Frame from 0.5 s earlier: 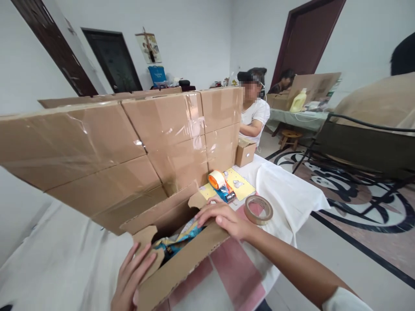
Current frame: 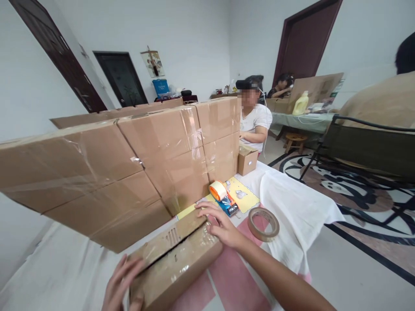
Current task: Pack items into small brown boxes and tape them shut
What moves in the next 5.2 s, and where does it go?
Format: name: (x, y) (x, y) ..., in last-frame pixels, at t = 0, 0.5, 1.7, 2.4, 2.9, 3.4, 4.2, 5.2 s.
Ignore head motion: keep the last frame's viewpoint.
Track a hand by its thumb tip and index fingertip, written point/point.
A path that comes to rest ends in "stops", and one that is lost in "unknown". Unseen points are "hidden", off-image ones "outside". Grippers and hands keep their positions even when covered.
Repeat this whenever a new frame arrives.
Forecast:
long brown cardboard box: (174, 257) (173, 255) (155, 259) stops
orange and blue tape dispenser: (223, 198) (221, 194) (228, 211) (230, 208) (233, 210) (233, 211) stops
right hand: (204, 227)/(197, 217) (221, 200)/(223, 187) (234, 196)/(224, 202) (239, 197)/(235, 209) (244, 193)/(237, 201) (244, 192)/(236, 198) (239, 191)/(232, 197) (238, 191)/(230, 196)

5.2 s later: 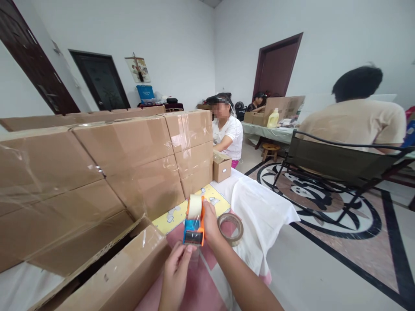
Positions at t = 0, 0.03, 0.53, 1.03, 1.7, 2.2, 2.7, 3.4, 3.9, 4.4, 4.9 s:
orange and blue tape dispenser: (194, 220) (194, 220) (193, 222) hidden hidden (191, 230) (201, 207) (183, 212) stops
strip of clear tape: hidden hidden hidden hidden (191, 255) (188, 255) (180, 267) (120, 309) (111, 261) (129, 245) hidden
left hand: (192, 246)/(197, 248) (192, 246)/(197, 247) (189, 246)/(194, 248) (189, 248)/(192, 259) (189, 252)/(189, 268) (190, 250)/(195, 253) (175, 257)/(180, 270) outside/(134, 296) (116, 292)/(115, 257) (113, 293)/(116, 259) (129, 278)/(138, 256)

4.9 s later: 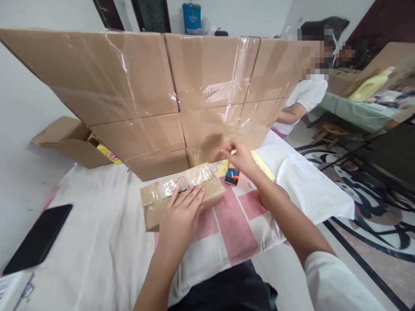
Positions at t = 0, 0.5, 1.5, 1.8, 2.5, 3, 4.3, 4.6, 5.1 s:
long brown cardboard box: (182, 194) (182, 196) (181, 196) (181, 196) (181, 196) (175, 196) (164, 208) (161, 209) (163, 205)
small white sticker: hidden hidden hidden hidden (264, 165) (264, 162) (203, 220) stops
left hand: (199, 203)/(205, 191) (201, 205)/(206, 195) (201, 205)/(206, 194) (201, 206)/(206, 194) (201, 204)/(205, 193) (195, 206)/(198, 194) (204, 226)/(184, 215) (200, 223)/(185, 218) (197, 225)/(183, 219)
right hand: (223, 151)/(230, 152) (258, 166)/(253, 165) (265, 160)/(262, 160) (266, 165)/(262, 166) (265, 165)/(265, 165) (264, 163)/(267, 163) (202, 217)/(199, 201) (202, 213)/(199, 203) (201, 217)/(193, 197)

